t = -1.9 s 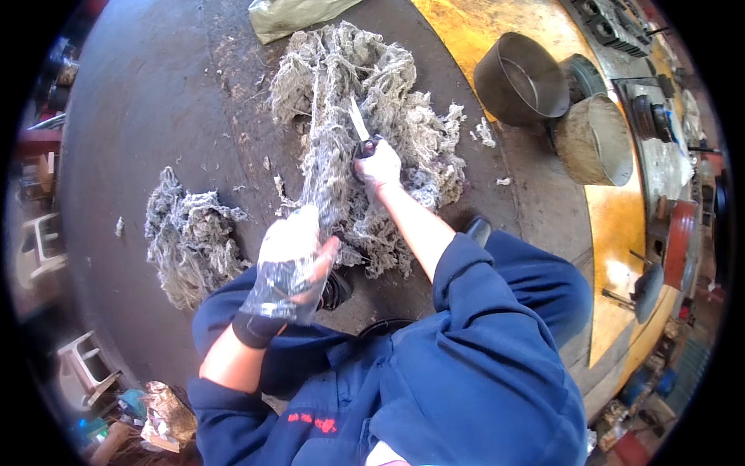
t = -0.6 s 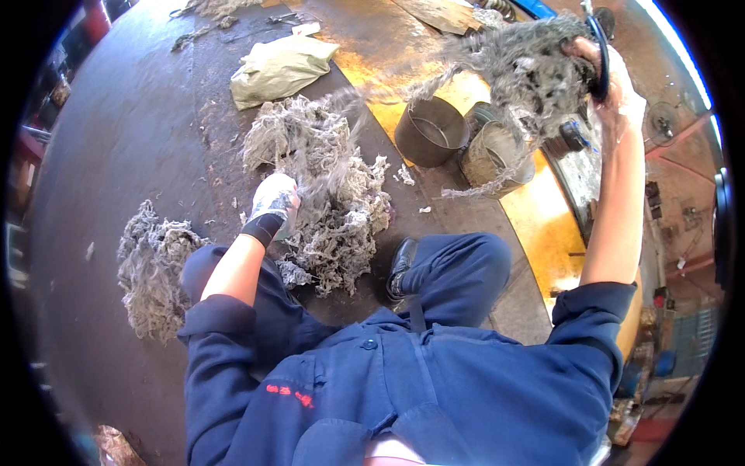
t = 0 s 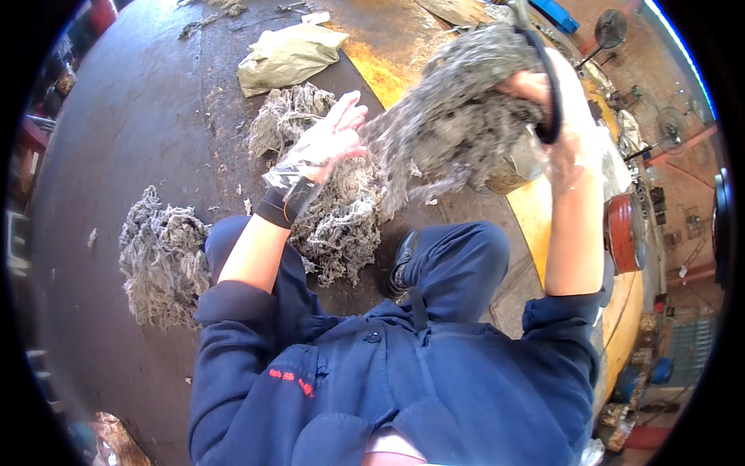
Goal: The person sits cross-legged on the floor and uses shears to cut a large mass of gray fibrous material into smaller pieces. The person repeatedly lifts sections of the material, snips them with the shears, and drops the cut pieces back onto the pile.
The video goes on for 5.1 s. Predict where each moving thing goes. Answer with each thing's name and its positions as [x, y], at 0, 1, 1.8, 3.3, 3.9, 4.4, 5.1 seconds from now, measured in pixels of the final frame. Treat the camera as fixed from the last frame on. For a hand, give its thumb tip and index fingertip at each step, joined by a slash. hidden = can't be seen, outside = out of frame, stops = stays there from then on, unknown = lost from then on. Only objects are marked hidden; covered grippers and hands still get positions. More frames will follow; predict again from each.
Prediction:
black-handled shears: [540, 70] [357, 116] [259, 197] [453, 125] [480, 138] [479, 144] [470, 147]
large mass of gray fibers: [326, 198] [326, 198] [326, 198] [326, 198] [326, 198] [327, 175] [322, 181]
thick clump of gray fibers: [466, 111] [222, 135] [132, 208] [112, 254] hidden hidden hidden
left hand: [352, 132]/[354, 98] [205, 136]/[220, 125] [109, 218]/[144, 165] [90, 234]/[81, 238] [330, 207]/[325, 197] [315, 220]/[315, 206] [309, 214]/[311, 213]
right hand: [513, 82]/[508, 57] [337, 116]/[342, 131] [247, 184]/[258, 224] [443, 107]/[444, 130] [465, 120]/[467, 135] [469, 133]/[464, 149] [450, 138]/[448, 150]

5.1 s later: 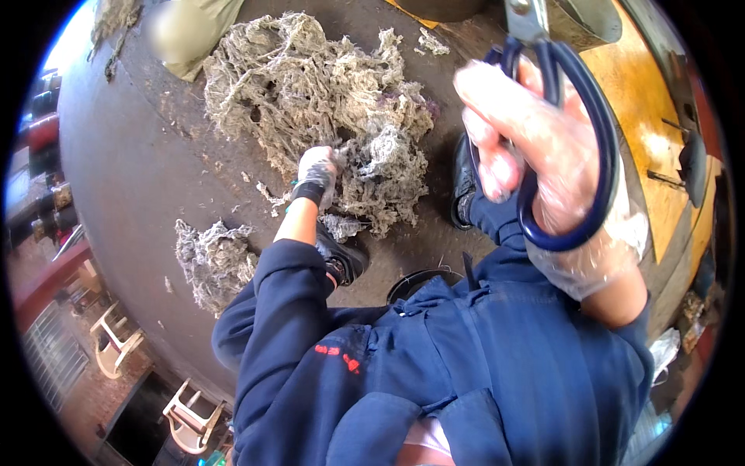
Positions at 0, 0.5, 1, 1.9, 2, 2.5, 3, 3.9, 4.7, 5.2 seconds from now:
black-handled shears: [539, 99] [444, 60] [331, 53] [227, 119] [231, 119] [359, 9] [459, 157] [323, 154] [261, 215] [222, 191]
stringy clump of gray fibers: hidden [295, 156] [170, 144] [134, 120] [156, 107] [261, 174] [402, 202] [298, 269] [217, 275] [207, 270]
left hand: [331, 160]/[334, 156] [258, 147]/[262, 136] [65, 138]/[78, 118] [33, 136]/[73, 87] [61, 142]/[82, 90] [226, 223]/[226, 198] [333, 198]/[379, 187] [279, 241]/[275, 222] [191, 240]/[195, 239] [193, 252]/[198, 224]
right hand: [469, 84]/[475, 114] [391, 65]/[418, 81] [347, 97]/[351, 90] [208, 159]/[242, 100] [209, 120]/[237, 81] [345, 34]/[374, 8] [457, 218]/[447, 196] [320, 197]/[350, 165] [238, 215]/[275, 241] [202, 191]/[242, 208]

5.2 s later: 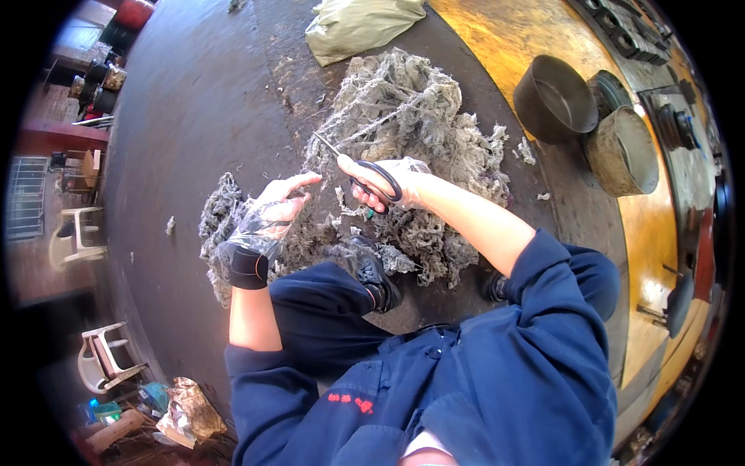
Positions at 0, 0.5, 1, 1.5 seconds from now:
black-handled shears: [359, 170] [371, 178] [392, 214] [365, 207]
stringy clump of gray fibers: [305, 227] [298, 225] [298, 243] [302, 240]
left hand: [306, 202]/[320, 182] [302, 176]/[294, 165] [303, 209]/[302, 193] [299, 207]/[301, 190]
right hand: [342, 158]/[364, 195] [350, 174]/[377, 197] [374, 214]/[393, 240] [347, 209]/[368, 235]

